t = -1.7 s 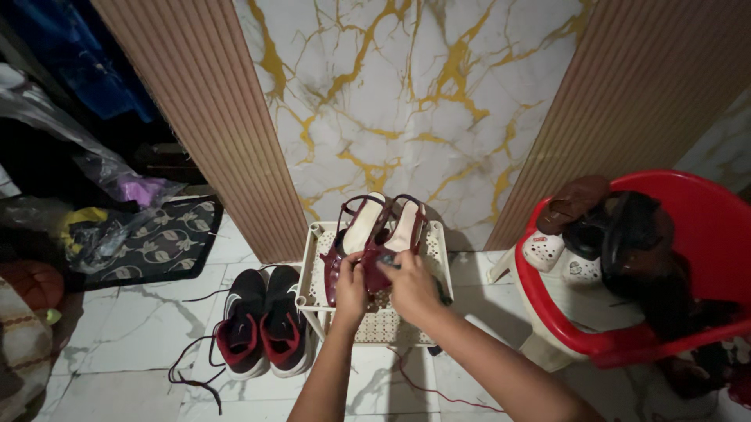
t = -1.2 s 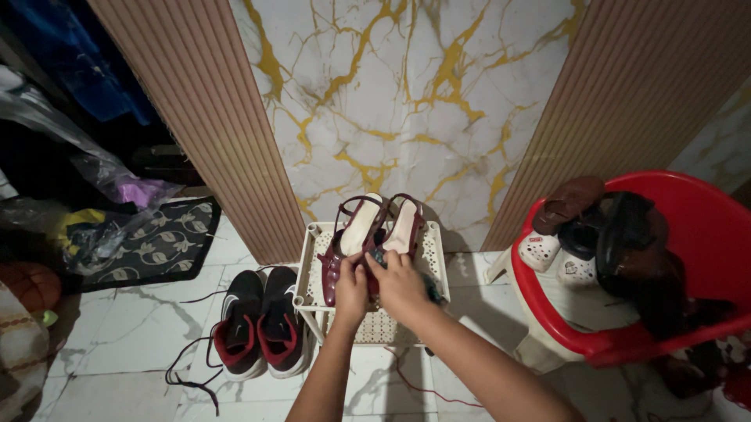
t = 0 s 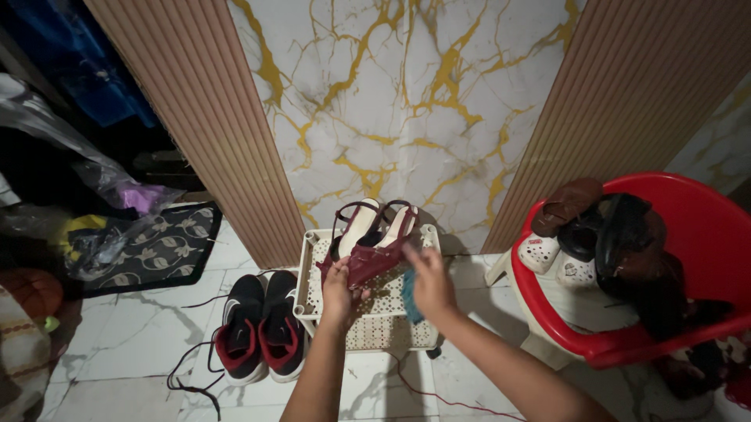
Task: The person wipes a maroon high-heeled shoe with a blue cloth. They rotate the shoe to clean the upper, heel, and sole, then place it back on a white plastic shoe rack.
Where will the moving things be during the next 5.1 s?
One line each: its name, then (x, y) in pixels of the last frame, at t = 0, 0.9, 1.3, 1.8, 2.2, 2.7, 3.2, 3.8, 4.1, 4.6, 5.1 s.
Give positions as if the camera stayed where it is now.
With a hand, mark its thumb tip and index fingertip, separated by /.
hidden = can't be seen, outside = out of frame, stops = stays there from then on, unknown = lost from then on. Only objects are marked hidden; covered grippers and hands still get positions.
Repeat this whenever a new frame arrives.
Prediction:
maroon slingback high-heeled shoe: (383, 249) (388, 250) (384, 243) (381, 245) (387, 246) (379, 232) (418, 240) (409, 259) (402, 254) (395, 261) (408, 266)
blue patterned cloth: (411, 287) (407, 286) (414, 281) (402, 280) (419, 263) (391, 274) (417, 290) (421, 303) (434, 292) (469, 240) (444, 250)
left hand: (343, 266)/(350, 259) (360, 268)/(355, 261) (351, 264)/(351, 259) (347, 265)/(354, 263) (353, 272)/(356, 272) (359, 278)/(367, 275) (380, 284)/(384, 297) (360, 270)/(379, 267) (386, 285)/(383, 265) (379, 303)/(385, 269) (398, 311)/(403, 286)
right hand: (420, 274)/(405, 247) (417, 279)/(394, 261) (425, 272)/(415, 241) (409, 267)/(387, 245) (432, 251)/(416, 220) (399, 267)/(376, 247) (420, 244)/(411, 242) (436, 233)/(417, 241) (430, 225)/(419, 236) (481, 201)/(479, 198) (432, 223)/(439, 211)

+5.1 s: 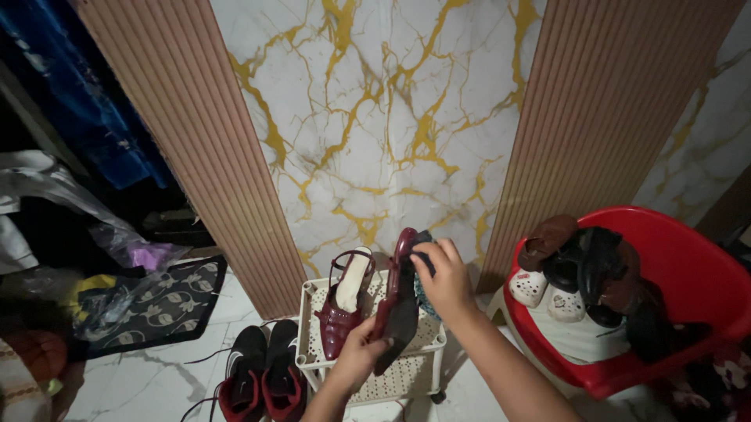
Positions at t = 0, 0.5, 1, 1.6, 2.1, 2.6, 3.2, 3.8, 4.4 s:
maroon slingback high-heeled shoe: (398, 300) (390, 281) (381, 287) (375, 294) (383, 298) (378, 298) (382, 312) stops
blue patterned cloth: (425, 281) (417, 308) (415, 302) (409, 302) (439, 295) (446, 295) (416, 304) (411, 303) (408, 304)
left hand: (391, 343)/(394, 319) (365, 339)/(373, 301) (397, 321)/(348, 274) (377, 273)/(369, 251) (397, 289)/(380, 259) (386, 287)/(373, 259) (395, 302)/(386, 270) (391, 305)/(384, 274) (391, 305)/(382, 276)
right hand: (413, 258)/(418, 247) (425, 253)/(420, 257) (407, 270)/(408, 260) (394, 277)/(394, 267) (425, 272)/(423, 266) (428, 268)/(427, 260) (400, 289)/(399, 282) (392, 286)/(393, 278) (388, 280)/(390, 273)

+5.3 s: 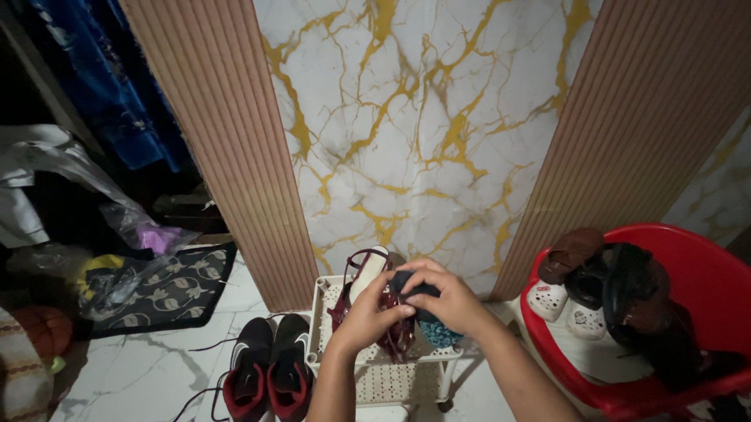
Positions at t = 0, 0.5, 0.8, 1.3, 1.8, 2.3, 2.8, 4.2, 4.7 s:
maroon slingback high-heeled shoe: (397, 321) (401, 323) (397, 324) (389, 315) (382, 301) (377, 291) (375, 296) (376, 296) (374, 304)
blue patterned cloth: (429, 314) (431, 313) (428, 315) (425, 314) (416, 329) (388, 341) (397, 344) (390, 336) (405, 339)
left hand: (412, 312)/(404, 276) (417, 315)/(403, 278) (413, 314)/(403, 275) (398, 311)/(393, 274) (384, 291)/(376, 264) (362, 265)/(367, 268) (359, 265)/(361, 269) (358, 266)/(360, 272) (356, 269)/(348, 268)
right hand: (410, 300)/(410, 292) (411, 281)/(413, 273) (407, 301)/(408, 289) (422, 269)/(424, 263) (411, 283)/(410, 276) (380, 310)/(384, 300) (393, 324)/(391, 315) (397, 309)/(385, 283) (411, 319)/(394, 299)

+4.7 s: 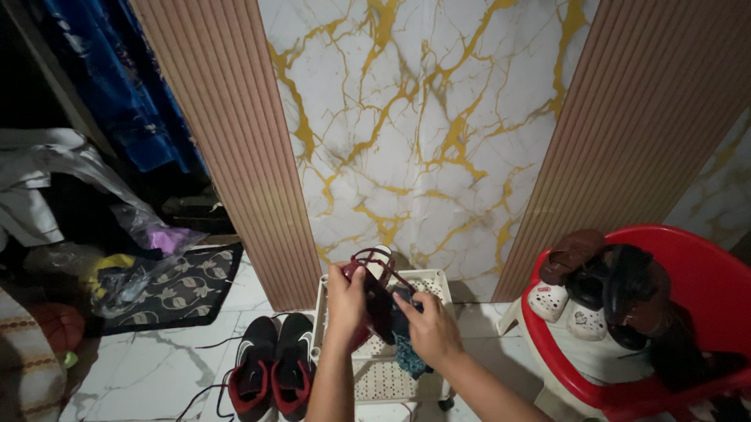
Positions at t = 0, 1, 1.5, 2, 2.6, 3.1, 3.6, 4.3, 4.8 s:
maroon slingback high-heeled shoe: (377, 301) (402, 312) (389, 285) (393, 284) hidden (426, 276) hidden hidden (391, 339)
blue patterned cloth: (407, 336) (427, 330) (410, 309) (408, 305) (422, 315) (421, 311) (425, 316) (443, 324) (451, 320)
left hand: (360, 267)/(352, 266) (377, 267)/(361, 273) (367, 269)/(368, 260) (375, 267)/(369, 267) (396, 281)/(382, 273) (405, 285)/(396, 278) (412, 289)/(399, 283) (369, 288)/(346, 288) (340, 312)/(342, 309)
right hand: (413, 317)/(396, 297) (434, 309)/(417, 295) (420, 296)/(399, 276) (422, 299)/(399, 278) (437, 294)/(417, 270) (432, 290)/(409, 277) (441, 290)/(421, 274) (463, 298)/(449, 280) (470, 293)/(457, 274)

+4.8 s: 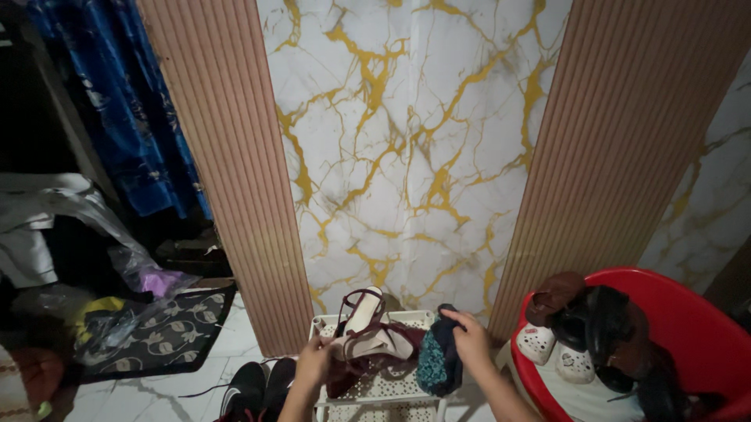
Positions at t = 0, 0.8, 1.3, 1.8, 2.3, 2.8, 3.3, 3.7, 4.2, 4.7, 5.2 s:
maroon slingback high-heeled shoe: (379, 346) (369, 367) stops
maroon slingback high-heeled shoe: (356, 328) (352, 330) (348, 328) (310, 329) (366, 317) (368, 336) (354, 338) (326, 334) (365, 332) (374, 320) (353, 273)
blue patterned cloth: (439, 355) (447, 343) (452, 341) (423, 338) (416, 307) (439, 334) (398, 308) (385, 307) (434, 329) (438, 308) (416, 324)
left hand: (332, 347)/(334, 344) (365, 357)/(362, 347) (348, 361)/(348, 347) (369, 315)/(353, 312) (376, 310)/(399, 303) (427, 344)/(417, 319) (416, 339)/(422, 328) (379, 321)/(378, 308) (424, 345)/(423, 319) (417, 350)/(410, 322) (364, 335)/(375, 273)
right hand: (457, 329)/(444, 310) (463, 321)/(451, 301) (466, 317)/(453, 296) (438, 315)/(424, 296) (430, 319)/(404, 286) (448, 308)/(424, 280) (414, 333)/(382, 321) (400, 338)/(370, 323) (447, 306)/(424, 273) (455, 299)/(444, 261) (434, 314)/(415, 282)

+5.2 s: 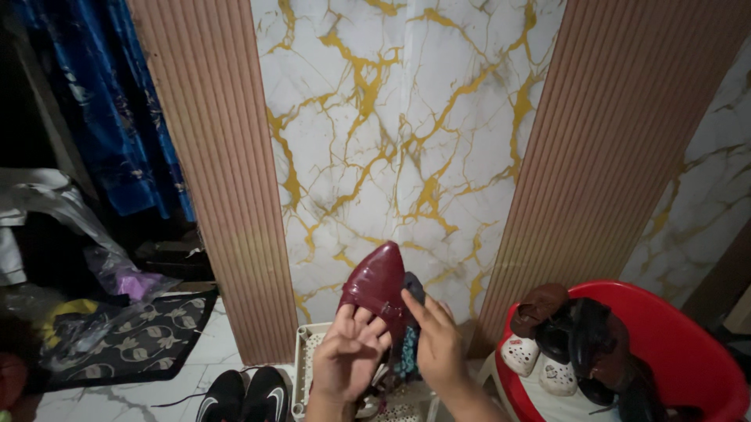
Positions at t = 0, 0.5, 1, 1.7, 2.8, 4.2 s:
maroon slingback high-heeled shoe: (378, 307) (384, 317) (346, 309) (335, 314) (336, 326) (372, 315)
blue patterned cloth: (410, 334) (416, 330) (391, 346) (370, 345) (394, 350) (401, 353)
left hand: (358, 347)/(369, 282) (358, 351)/(380, 292) (310, 325)/(320, 304) (305, 307)/(316, 289) (308, 322)/(313, 294) (383, 367)/(366, 361)
right hand: (428, 324)/(409, 292) (435, 321)/(411, 287) (412, 336)/(390, 309) (382, 364)/(357, 341) (417, 341)/(395, 323) (406, 337)/(391, 325)

